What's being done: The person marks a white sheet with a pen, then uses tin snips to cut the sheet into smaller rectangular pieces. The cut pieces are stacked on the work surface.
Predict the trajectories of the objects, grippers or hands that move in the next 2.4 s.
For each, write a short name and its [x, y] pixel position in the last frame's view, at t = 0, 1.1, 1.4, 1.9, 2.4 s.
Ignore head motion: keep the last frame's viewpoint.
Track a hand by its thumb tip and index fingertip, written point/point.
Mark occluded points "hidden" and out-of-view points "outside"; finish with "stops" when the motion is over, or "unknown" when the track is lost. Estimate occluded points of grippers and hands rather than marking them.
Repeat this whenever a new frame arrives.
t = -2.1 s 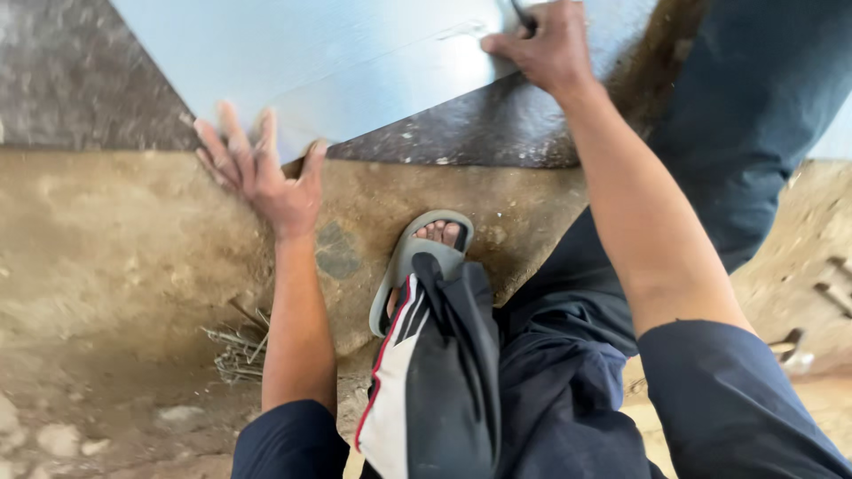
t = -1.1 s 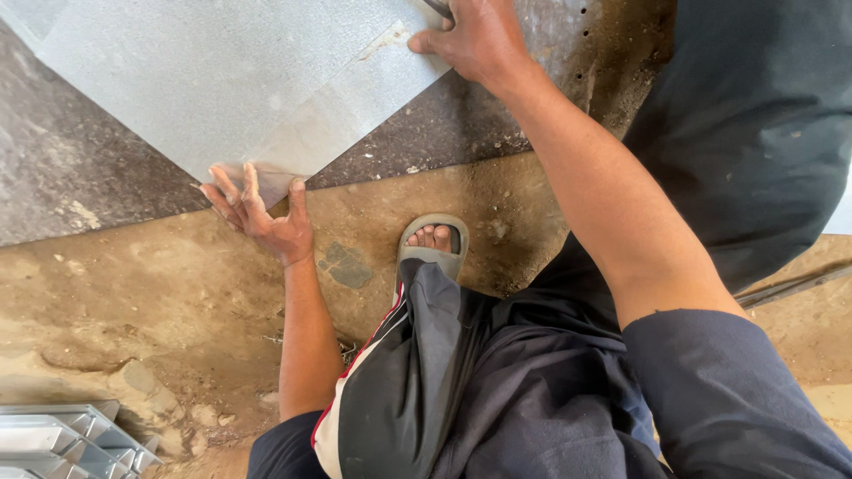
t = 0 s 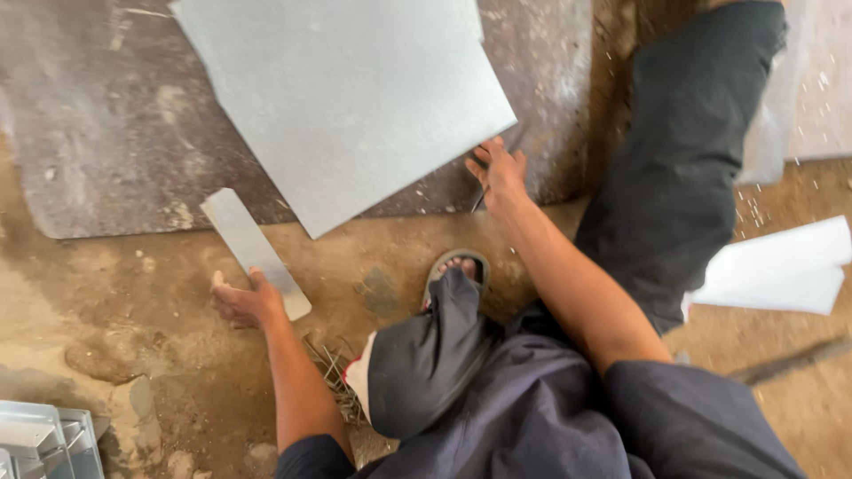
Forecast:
dark metal scribe pen: [495, 170] [499, 108] [501, 79] [507, 145] [495, 143]
large galvanized metal sheet: [353, 100] [275, 82] [383, 103] [410, 91] [410, 91]
left hand: [252, 269]/[222, 272] [213, 127]/[142, 87] [294, 124]/[272, 116] [265, 135]/[229, 134] [259, 245]/[255, 252]
right hand: [495, 129]/[499, 138] [369, 35]/[393, 48] [464, 62]/[467, 79] [497, 157]/[507, 167] [482, 155]/[492, 167]

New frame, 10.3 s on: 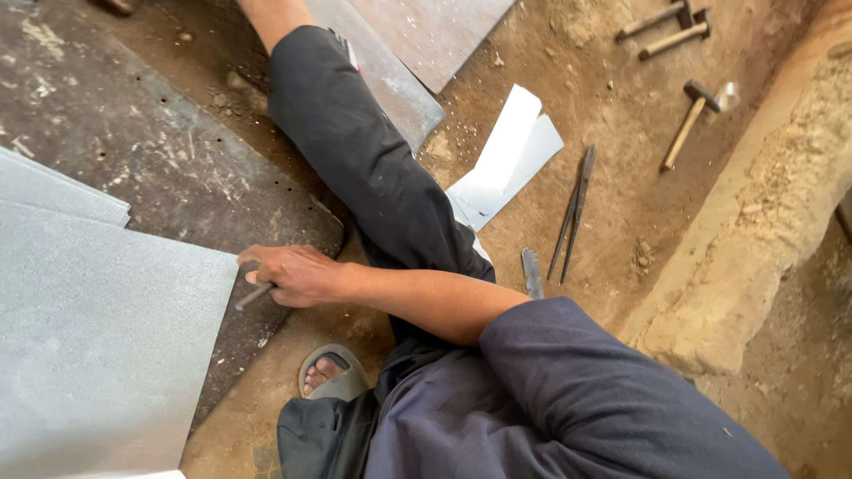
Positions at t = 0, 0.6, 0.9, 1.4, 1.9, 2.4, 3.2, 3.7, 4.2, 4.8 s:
dark metal scribe pen: [256, 294] [225, 339] [241, 229] [222, 240] [211, 236] [226, 229] [220, 215] stops
narrow metal template strip: [126, 475] [157, 284] [139, 281] [131, 267] [127, 264] [117, 257] [112, 261] [134, 262] [141, 265] [127, 272]
left hand: [90, 419]/[72, 427] [118, 345]/[62, 336] [193, 291]/[125, 275] [226, 282]/[141, 264] [190, 263]/[117, 250] [186, 260]/[102, 241] [184, 255]/[99, 240] [190, 260]/[112, 244] [194, 261]/[116, 251] [181, 260]/[89, 249]
right hand: [275, 285]/[258, 286] [230, 315]/[218, 315] [252, 224]/[234, 224] [233, 256]/[216, 233] [220, 249]/[195, 228] [228, 242]/[217, 225] [224, 231]/[220, 221] [231, 233]/[227, 230] stops

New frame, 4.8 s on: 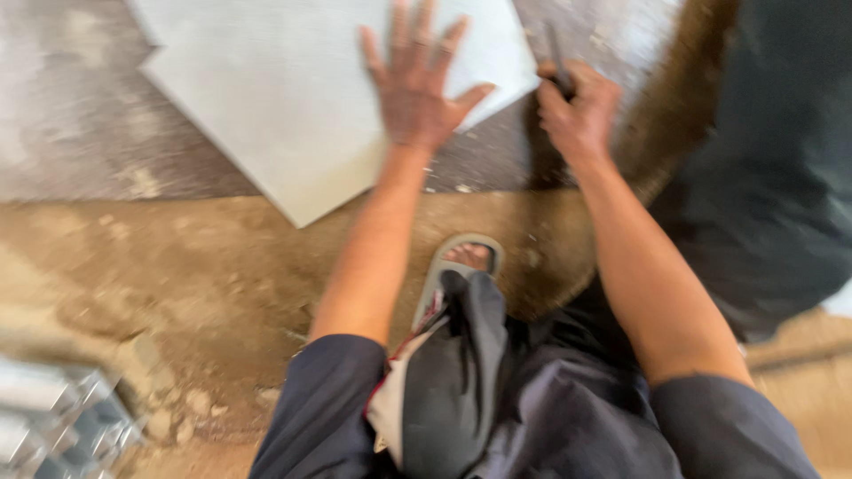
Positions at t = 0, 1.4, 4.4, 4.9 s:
dark metal scribe pen: [558, 63] [610, 118] [556, 151] [584, 103]
narrow metal template strip: [473, 40] [487, 27] [463, 82] [416, 81]
left hand: [513, 75]/outside [511, 80]/[499, 7] [512, 73]/outside [446, 81]/[428, 28]
right hand: [545, 81]/[544, 76] [579, 89]/[565, 83] [520, 121]/[514, 116] [557, 88]/[561, 99]

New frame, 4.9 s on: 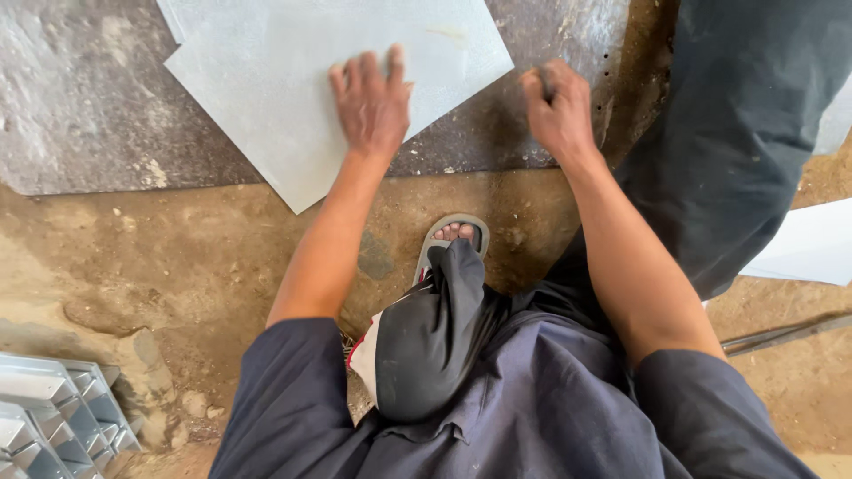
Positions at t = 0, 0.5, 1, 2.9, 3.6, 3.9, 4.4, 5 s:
dark metal scribe pen: [547, 87] [464, 44] [478, 50] [504, 33] [480, 48] [465, 39] [517, 122] outside
large galvanized metal sheet: [326, 80] [326, 80] [326, 80] [395, 72] [326, 96] [330, 66] stops
narrow metal template strip: [399, 73] [395, 101] [399, 102] [429, 96] [384, 125] [374, 117] [381, 92] [830, 255]
left hand: [426, 72]/[407, 27] [398, 126]/[376, 86] [407, 132]/[388, 93] unknown
right hand: [523, 74]/[527, 84] [442, 75]/[476, 73] [448, 79]/[477, 72] [480, 63]/[495, 59] [443, 71]/[460, 56] [443, 73]/[474, 68] [492, 110]/[490, 129] [842, 257]/[806, 258]

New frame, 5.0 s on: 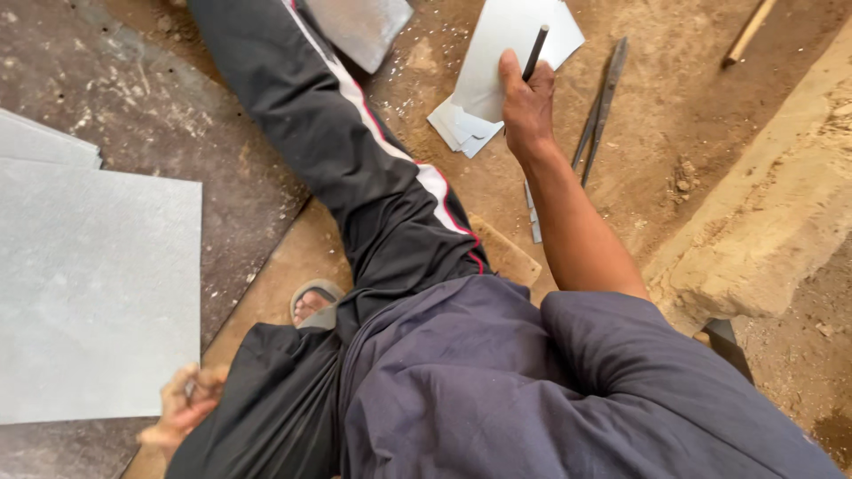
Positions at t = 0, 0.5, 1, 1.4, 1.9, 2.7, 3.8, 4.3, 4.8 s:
dark metal scribe pen: [535, 53] [570, 144] hidden hidden hidden hidden hidden hidden hidden
large galvanized metal sheet: [93, 293] [93, 293] [93, 293] [93, 293] [93, 293] outside outside [45, 243] [4, 210]
long dark tin snips: [602, 109] [602, 109] [585, 127] [607, 57] [194, 142] hidden [109, 121] stops
left hand: [163, 400]/[188, 361] [233, 371]/[255, 353] [241, 396]/[274, 380] [213, 401]/[236, 370] [177, 312]/[131, 321] [40, 269]/[11, 263] outside [141, 289]/[83, 277] outside
right hand: [501, 50]/[494, 72] [552, 123]/[553, 141] [561, 132]/[579, 142] [549, 58]/[566, 63] [240, 168]/[239, 142] [68, 125]/[54, 129] [90, 161]/[123, 166] [116, 132]/[151, 154] [114, 172]/[134, 159]

